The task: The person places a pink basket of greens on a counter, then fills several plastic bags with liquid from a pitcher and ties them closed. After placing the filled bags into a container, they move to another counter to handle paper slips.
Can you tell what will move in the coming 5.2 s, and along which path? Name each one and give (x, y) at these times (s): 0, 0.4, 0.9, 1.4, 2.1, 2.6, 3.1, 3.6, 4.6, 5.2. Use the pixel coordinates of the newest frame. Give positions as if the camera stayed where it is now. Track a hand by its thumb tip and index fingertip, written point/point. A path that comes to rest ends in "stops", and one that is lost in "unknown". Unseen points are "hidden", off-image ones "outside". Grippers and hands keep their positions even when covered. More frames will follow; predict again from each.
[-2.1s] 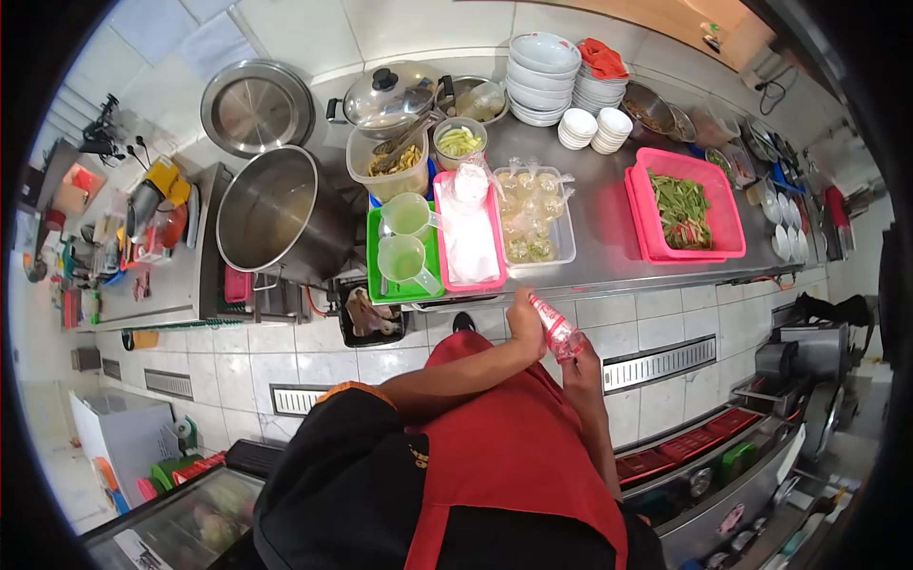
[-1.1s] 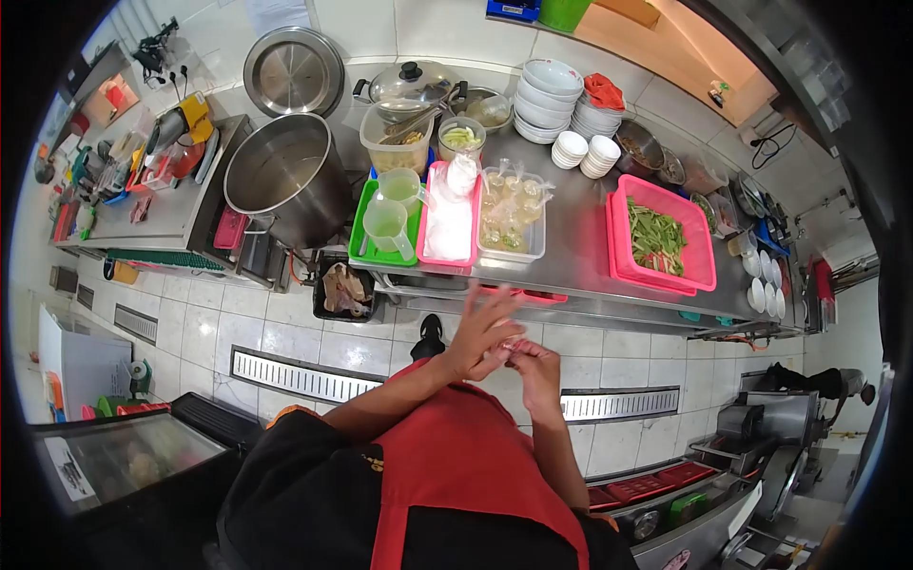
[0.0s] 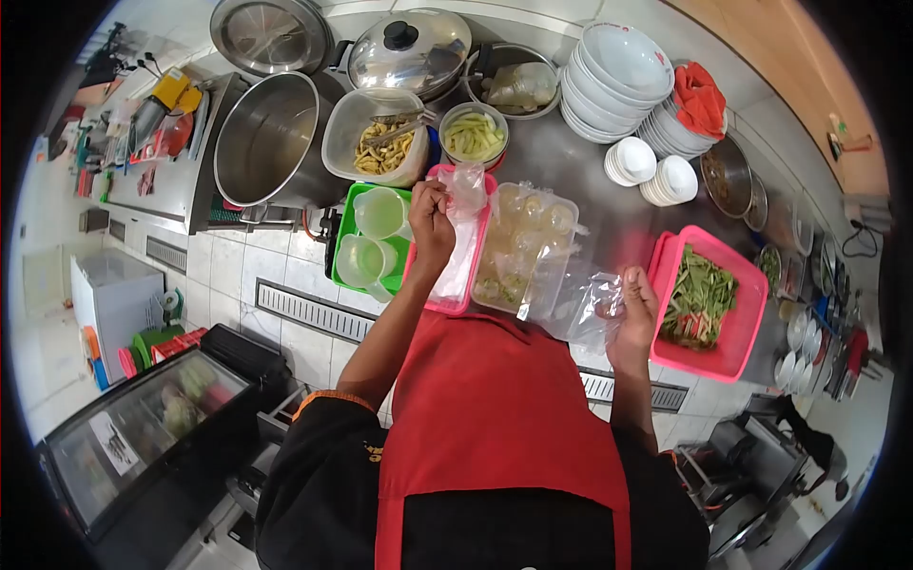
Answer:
small clear plastic bag: (582, 302) (559, 304) (499, 349) (579, 399) (661, 490) (729, 436) (760, 369) (788, 343) (802, 291) (770, 373)
small metal serving spoon: hidden hidden hidden hidden hidden (809, 361) (802, 316) (790, 294) hidden hidden
left hand: (441, 201)/(439, 207) (492, 248)/(486, 224) (457, 331)/(468, 336) (541, 373)/(546, 368) (660, 490)/(654, 488) (738, 433)/(740, 432) (757, 368)/(760, 364) (784, 351)/(788, 337) (807, 292)/(812, 275) (782, 379)/(780, 366)
right hand: (635, 268)/(620, 280) (579, 295)/(572, 289) (557, 342)/(546, 342) (620, 415)/(616, 414) (666, 487)/(666, 489) (725, 440)/(730, 432) (787, 308)/(787, 302) (776, 278)/(775, 279) (804, 277)/(802, 273) (779, 359)/(777, 356)

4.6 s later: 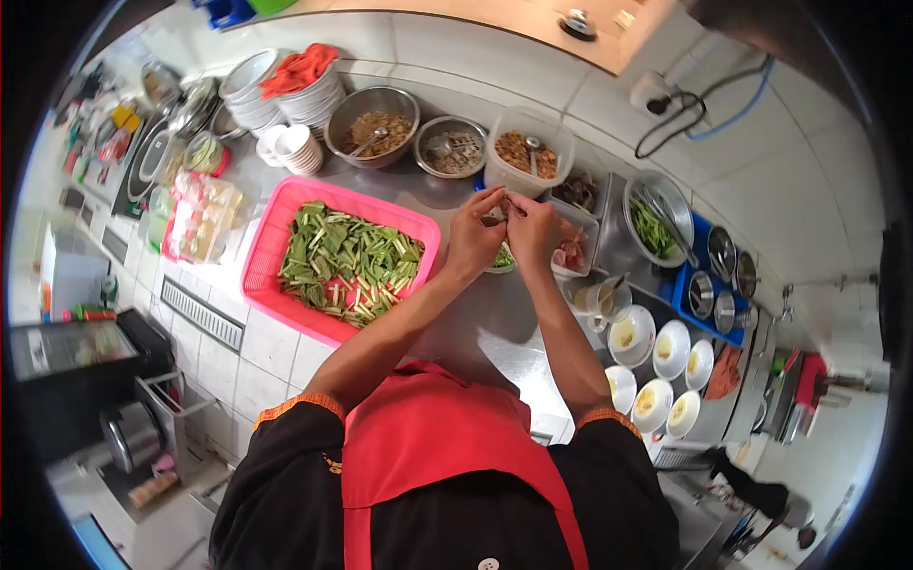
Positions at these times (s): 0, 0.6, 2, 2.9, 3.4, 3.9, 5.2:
small clear plastic bag: (501, 222) (197, 257) (118, 238) (112, 213) (107, 202) (107, 188) (107, 203)
translucent plastic measuring pitcher: (158, 232) (158, 232) (156, 227) (107, 215) (96, 200) (93, 172) (144, 234)
left hand: (506, 219)/(505, 187) (197, 260)/(185, 238) (114, 246)/(117, 240) (108, 218)/(117, 204) (103, 196)/(110, 186) (101, 175)/(107, 165) (104, 198)/(111, 186)
right hand: (505, 200)/(507, 199) (199, 238)/(205, 237) (149, 236)/(152, 244) (99, 208)/(103, 205) (89, 185)/(94, 180) (86, 158)/(92, 150) (149, 238)/(155, 236)

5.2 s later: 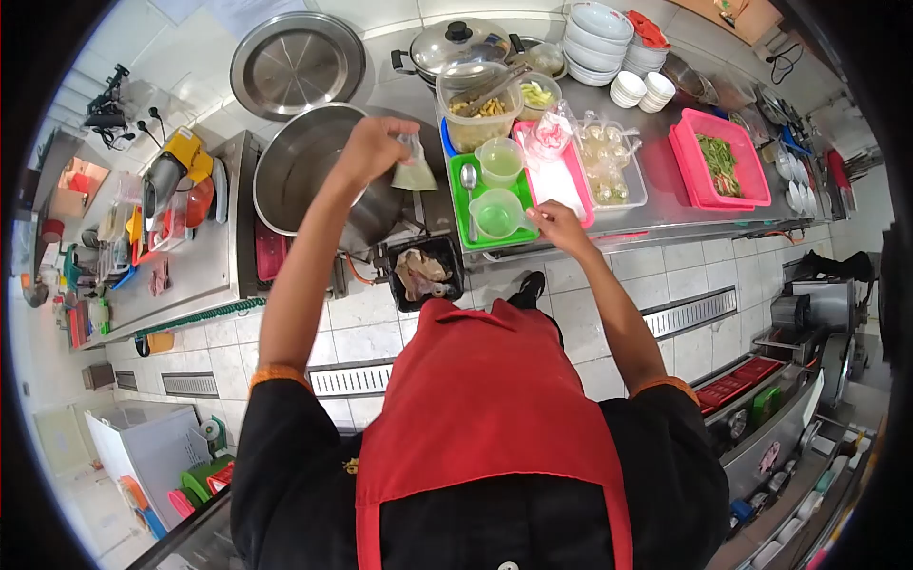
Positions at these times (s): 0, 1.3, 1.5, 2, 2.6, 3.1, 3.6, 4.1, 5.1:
small clear plastic bag: (412, 167) (480, 160) (479, 165) (481, 163) (486, 164) (489, 163) (408, 137) (391, 174) (476, 162)
translucent plastic measuring pitcher: (499, 161) (517, 136) (515, 135) (519, 132) (525, 131) (523, 143) (502, 170) (497, 172) (513, 138)
left hand: (409, 153)/(415, 131) (481, 153)/(479, 131) (482, 154)/(482, 133) (486, 151)/(485, 132) (491, 149)/(491, 132) (484, 145)/(487, 131) (388, 105)/(405, 94) (375, 147)/(392, 126) (480, 155)/(483, 131)
right hand: (534, 207)/(534, 204) (533, 121)/(544, 128) (531, 119)/(542, 124) (532, 115)/(540, 118) (534, 113)/(545, 116) (539, 125)/(550, 133) (524, 167)/(524, 176) (526, 187)/(538, 190) (529, 125)/(534, 124)

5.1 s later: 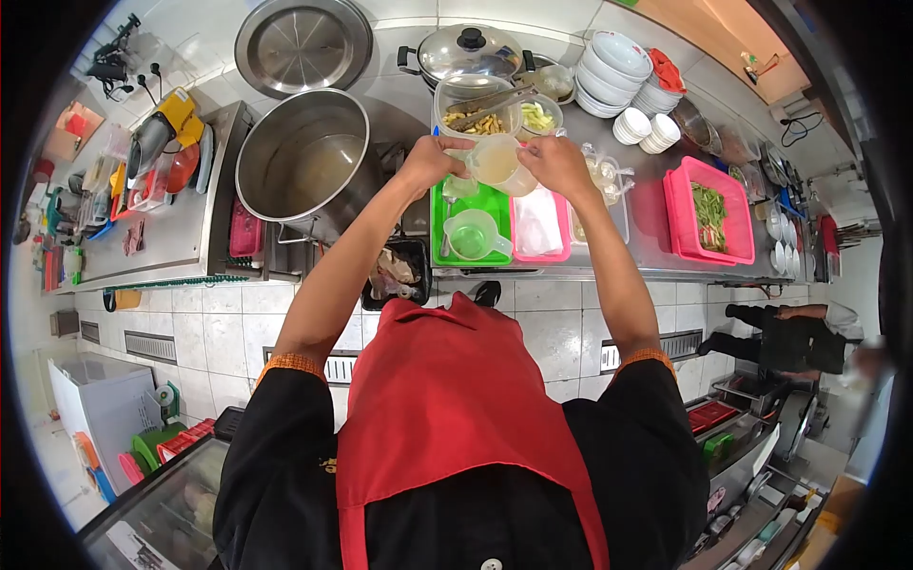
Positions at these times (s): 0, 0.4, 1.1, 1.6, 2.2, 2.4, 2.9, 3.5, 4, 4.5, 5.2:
small clear plastic bag: (459, 181) (463, 183) (393, 169) (374, 271) (410, 275) (411, 262) (403, 200) (426, 198) (600, 271) (687, 289) (610, 318)
translucent plastic measuring pitcher: (502, 164) (511, 162) (493, 186) (485, 184) stops
left hand: (465, 175)/(473, 150) (474, 172)/(481, 150) (387, 171)/(393, 138) (356, 267)/(361, 231) (402, 273)/(417, 250) (389, 232)/(398, 223) (398, 165)/(420, 154) (422, 159)/(449, 147) (628, 244)/(642, 229) (687, 270)/(683, 257) (634, 303)/(633, 286)
right hand: (522, 153)/(527, 152) (524, 149)/(529, 145) (521, 183)/(520, 198) (493, 233)/(504, 224) (418, 260)/(420, 259) (426, 240)/(429, 238) (427, 110)/(423, 111) (435, 155)/(446, 150) (636, 242)/(639, 233) (720, 255)/(720, 256) (612, 295)/(605, 287)

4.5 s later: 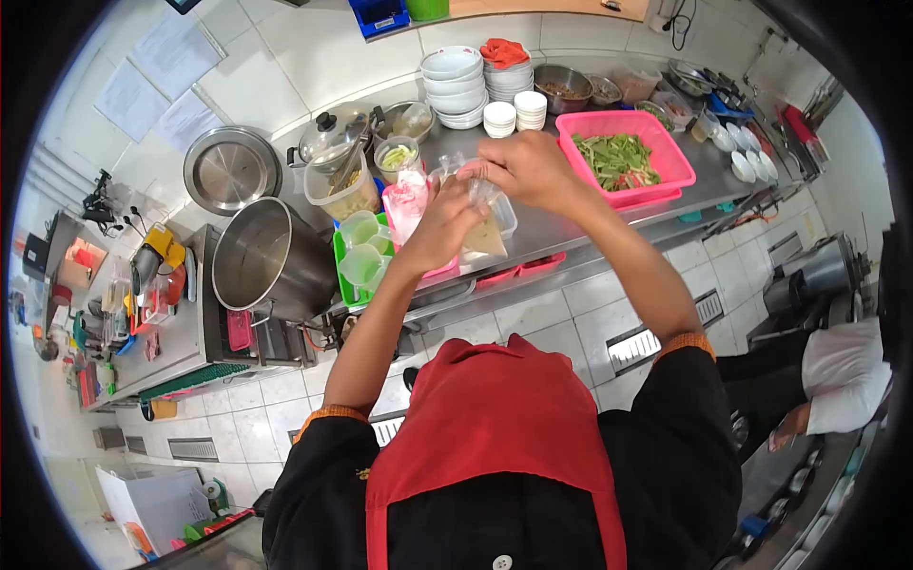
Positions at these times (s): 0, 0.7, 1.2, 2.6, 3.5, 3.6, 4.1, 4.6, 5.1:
small clear plastic bag: (484, 225) (479, 298) (498, 250) (450, 188) (476, 190) (479, 192) (485, 195) (460, 178) (458, 179)
left hand: (482, 208)/(485, 198) (489, 272)/(493, 257) (466, 250)/(486, 256) (442, 172)/(444, 167) (462, 174)/(463, 179) (465, 175)/(464, 180) (467, 166)/(459, 173) (449, 169)/(455, 171) (446, 178)/(449, 172)
right hand: (472, 169)/(487, 170) (486, 277)/(474, 272) (495, 257)/(491, 255) (448, 168)/(450, 165) (465, 167)/(464, 174) (465, 168)/(464, 174) (467, 163)/(469, 166) (462, 161)/(458, 165) (454, 162)/(447, 161)

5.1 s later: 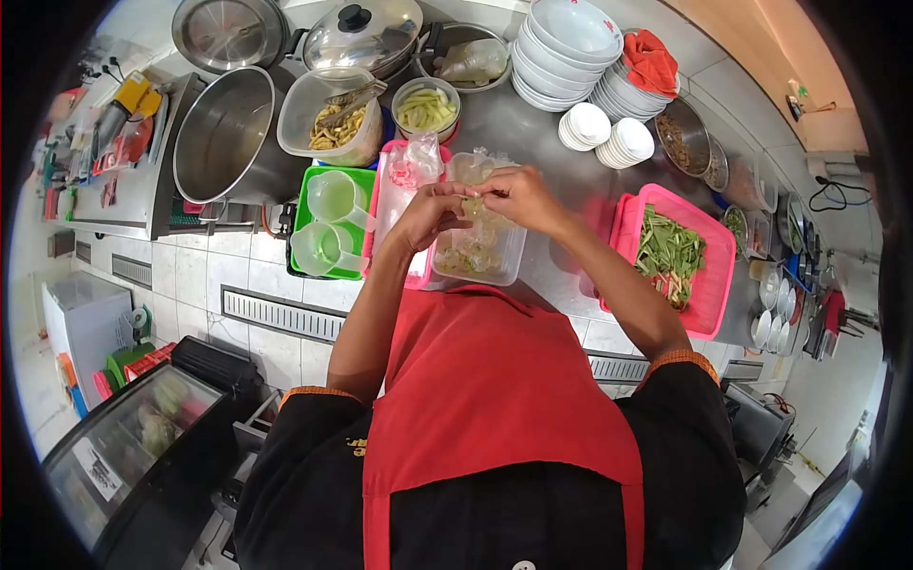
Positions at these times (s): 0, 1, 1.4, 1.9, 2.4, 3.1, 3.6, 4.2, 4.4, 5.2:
small clear plastic bag: (478, 217) (494, 204) (500, 207) (500, 209) (492, 227) (506, 271) (489, 263) (487, 265) (481, 262) (495, 264)
left hand: (463, 206)/(473, 193) (485, 196)/(489, 184) (497, 189)/(496, 182) (491, 188)/(492, 182) (484, 194)/(496, 190) (515, 258)/(516, 259) (460, 265)/(463, 265) (422, 300)/(420, 280) (468, 276)/(469, 256) (491, 267)/(488, 259)
right hand: (486, 192)/(477, 184) (490, 190)/(478, 161) (496, 187)/(502, 178) (498, 180)/(501, 173) (499, 185)/(494, 181) (498, 276)/(523, 256) (492, 279)/(511, 253) (519, 243)/(514, 238) (499, 269)/(493, 256) (495, 258)/(492, 253)

